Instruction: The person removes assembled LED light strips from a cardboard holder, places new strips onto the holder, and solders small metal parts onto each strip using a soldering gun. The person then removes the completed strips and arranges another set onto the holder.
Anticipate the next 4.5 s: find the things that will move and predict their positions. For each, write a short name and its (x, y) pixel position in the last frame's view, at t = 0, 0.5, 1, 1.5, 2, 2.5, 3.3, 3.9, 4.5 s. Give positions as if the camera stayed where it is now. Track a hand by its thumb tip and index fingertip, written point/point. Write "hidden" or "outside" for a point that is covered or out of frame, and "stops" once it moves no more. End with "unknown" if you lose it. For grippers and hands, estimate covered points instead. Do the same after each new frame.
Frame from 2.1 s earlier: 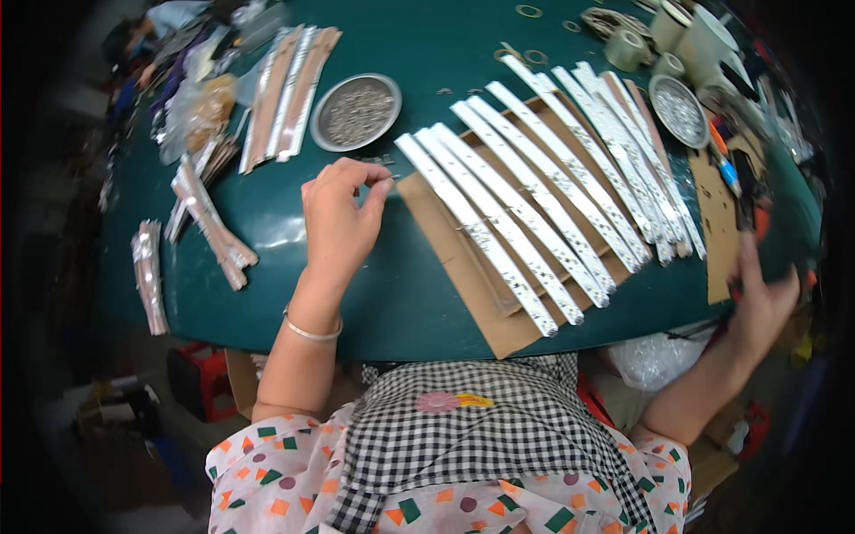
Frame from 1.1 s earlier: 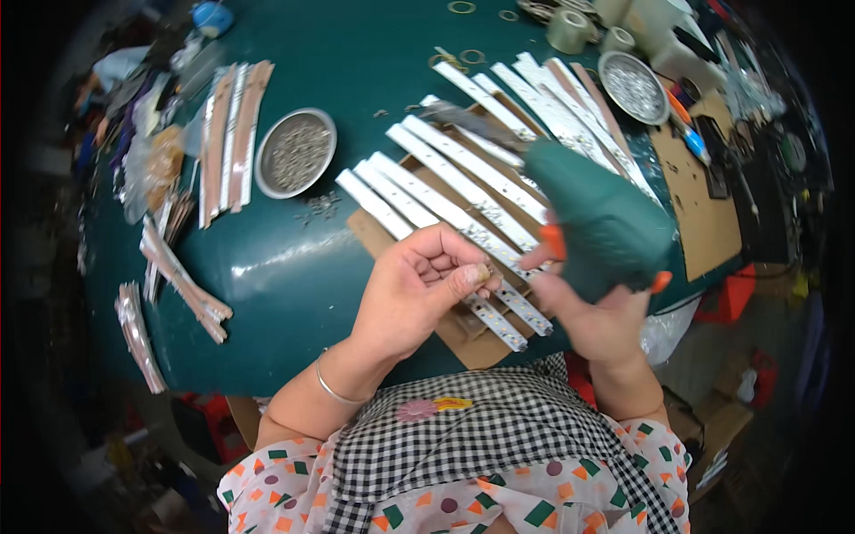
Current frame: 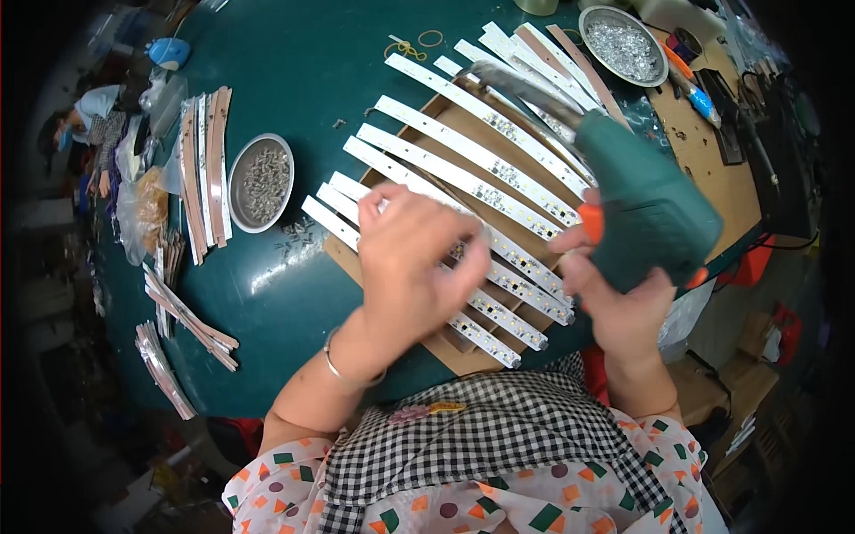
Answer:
green soldering gun: (639, 200) (668, 216) (632, 242) (631, 241) (632, 242) (640, 230) (693, 218) (684, 211) (690, 223)
left hand: (473, 238)/(472, 235) (457, 198)/(451, 200) (458, 202)/(456, 203) (455, 202)/(449, 196) (460, 201)/(457, 203) (460, 201)/(455, 202) (365, 201)/(361, 191) (317, 243)/(310, 238) (308, 245)/(306, 248)
right hand: (565, 257)/(590, 193) (601, 281)/(625, 220) (595, 307)/(608, 270) (593, 307)/(607, 269) (592, 310)/(607, 274) (600, 305)/(616, 256) (645, 290)/(656, 228) (636, 299)/(647, 228) (638, 299)/(647, 226)

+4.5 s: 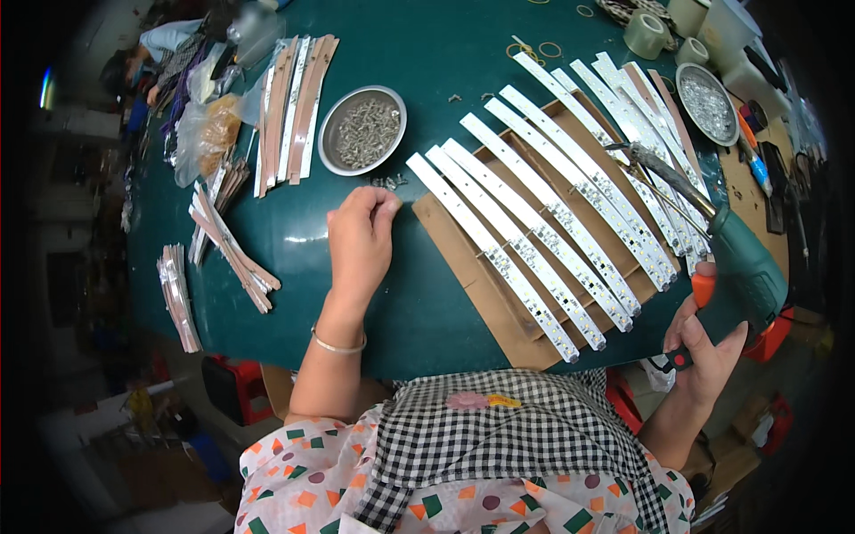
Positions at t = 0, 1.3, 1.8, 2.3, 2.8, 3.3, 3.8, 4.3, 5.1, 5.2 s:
green soldering gun: (740, 260) (686, 265) (714, 249) (732, 260) (731, 263) (722, 270) (692, 262) (694, 262) (739, 268) (743, 272)
small metal part: (398, 202) (616, 300) (600, 201) (575, 171) (584, 167) (587, 167) (589, 170) (589, 169) hidden hidden
left hand: (392, 203)/(388, 204) (600, 310)/(608, 299) (585, 214)/(591, 210) (564, 177)/(561, 178) (574, 168)/(572, 170) (579, 168)/(577, 170) (574, 170)/(574, 175) (572, 168)/(574, 172) (485, 144)/(481, 138) (410, 146)/(406, 140)
right hand: (692, 314)/(704, 259) (617, 304)/(635, 280) (645, 283)/(678, 237) (673, 289)/(704, 245) (671, 297)/(704, 253) (666, 310)/(689, 276) (648, 307)/(663, 285) (649, 306)/(661, 291) (690, 310)/(706, 269) (696, 316)/(710, 269)

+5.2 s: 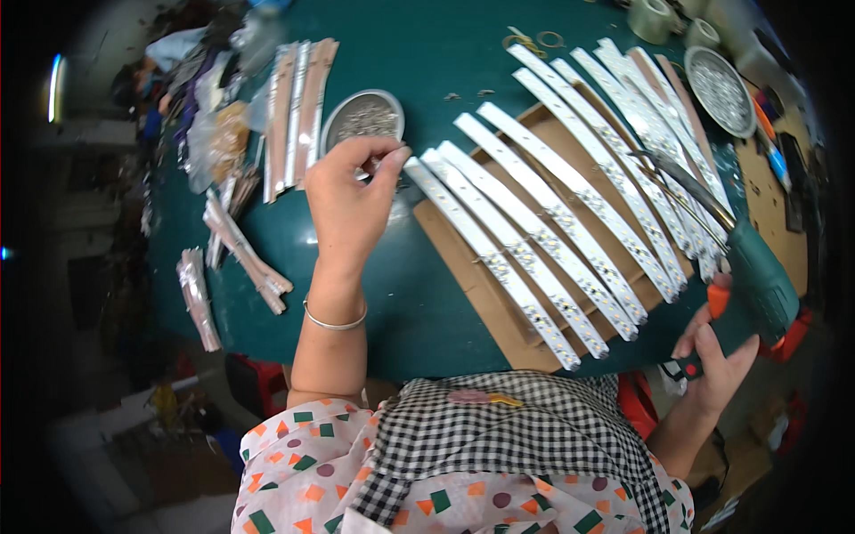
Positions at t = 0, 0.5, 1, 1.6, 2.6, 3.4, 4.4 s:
green soldering gun: (756, 276) (748, 261) (740, 256) (691, 269) (757, 252) (713, 220) (701, 213)
small metal part: hidden (378, 209) (468, 237) (613, 305) (581, 129) stops
left hand: (401, 153)/(396, 147) (373, 213)/(361, 208) (461, 237)/(477, 222) (595, 311)/(594, 288) (572, 132)/(569, 128) stops
right hand: (704, 324)/(722, 271) (690, 319)/(711, 264) (664, 318)/(697, 254) (622, 327)/(644, 296) (692, 288)/(725, 242) (668, 273)/(679, 253) (661, 263)/(669, 247)

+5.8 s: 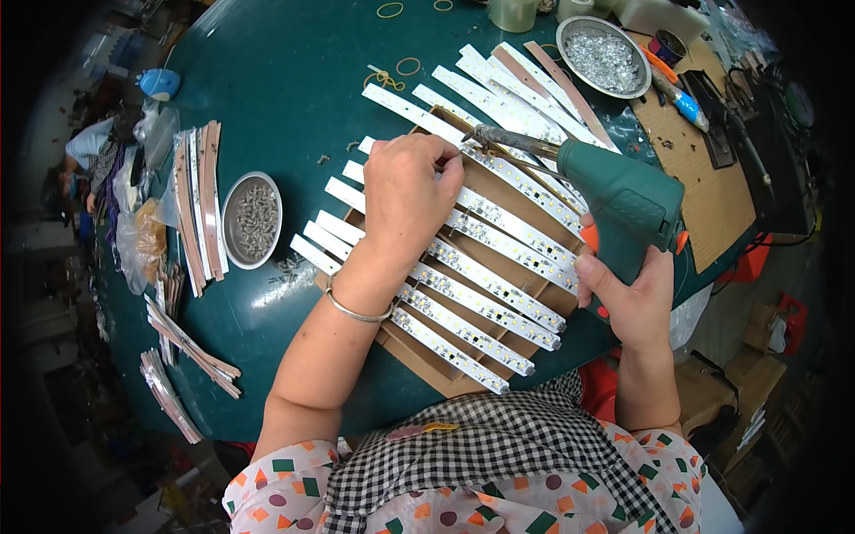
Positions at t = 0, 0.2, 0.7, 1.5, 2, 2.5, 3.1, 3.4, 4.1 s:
green soldering gun: (619, 191) (612, 192) (618, 188) (715, 167) (718, 132) (679, 116) (685, 138) stops
white LED strip: (481, 154) (481, 154) (481, 154) (481, 154) (481, 154) (481, 154) (494, 162) (532, 144) hidden
right hand: (577, 258)/(586, 234) (575, 259)/(584, 229) (580, 257)/(589, 228) (674, 224)/(664, 181) (709, 139)/(676, 139) (671, 120)/(665, 119) (520, 194)/(526, 179) (540, 189)/(539, 183) (516, 251)/(520, 211)

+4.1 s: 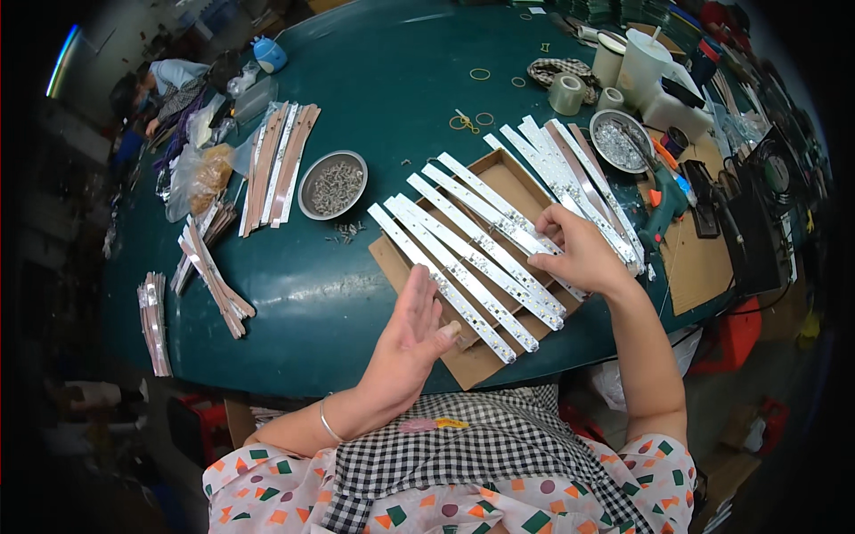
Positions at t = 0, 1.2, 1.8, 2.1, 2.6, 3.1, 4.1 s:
bunch of white LED strips: (474, 258) (484, 244) (217, 283) (207, 290) (202, 295) stops
left hand: (457, 330)/(425, 272) (502, 288)/(461, 231) (230, 310)/(199, 279) (214, 315)/(198, 289) (222, 306)/(211, 293) (196, 315)/(182, 308) (463, 352)/(473, 333)
right hand: (534, 261)/(543, 232) (503, 276)/(510, 243) (230, 298)/(235, 277) (209, 301)/(216, 291) (222, 342)/(218, 321) (542, 240)/(544, 215) (582, 228)/(582, 209)

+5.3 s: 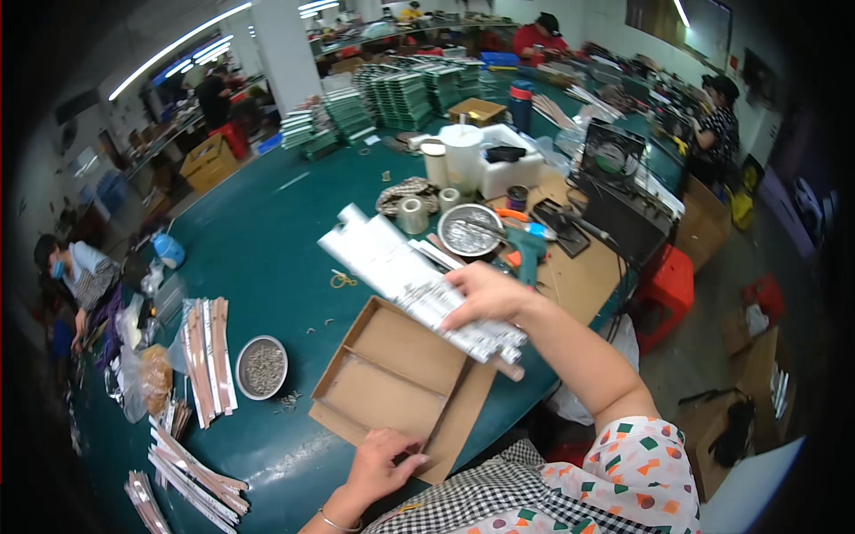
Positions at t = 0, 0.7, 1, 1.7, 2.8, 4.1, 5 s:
bunch of white and tan LED strips: (425, 288) (376, 401) (379, 393) (377, 386) (394, 398) stops
white LED strip: hidden hidden (379, 361) (388, 341) (418, 326) stops
white LED strip: hidden hidden (404, 370) (402, 350) (415, 365) (416, 338) (416, 338)
white LED strip: hidden hidden (397, 370) (401, 373) (401, 373) (412, 369) (409, 355)
white LED strip: hidden hidden hidden hidden (396, 396) (396, 396) (397, 377)
left hand: (423, 455)/(418, 443) (404, 440)/(400, 417) (409, 432)/(406, 405) (428, 416)/(435, 400) (422, 364)/(427, 358) (374, 358)/(384, 345) (326, 365)/(311, 343)
right hand: (446, 332)/(431, 304) (419, 405)/(408, 379) (428, 378)/(420, 357) (437, 370)/(429, 354) (485, 379)/(488, 359) (473, 402)/(475, 399) (466, 404)/(473, 397)

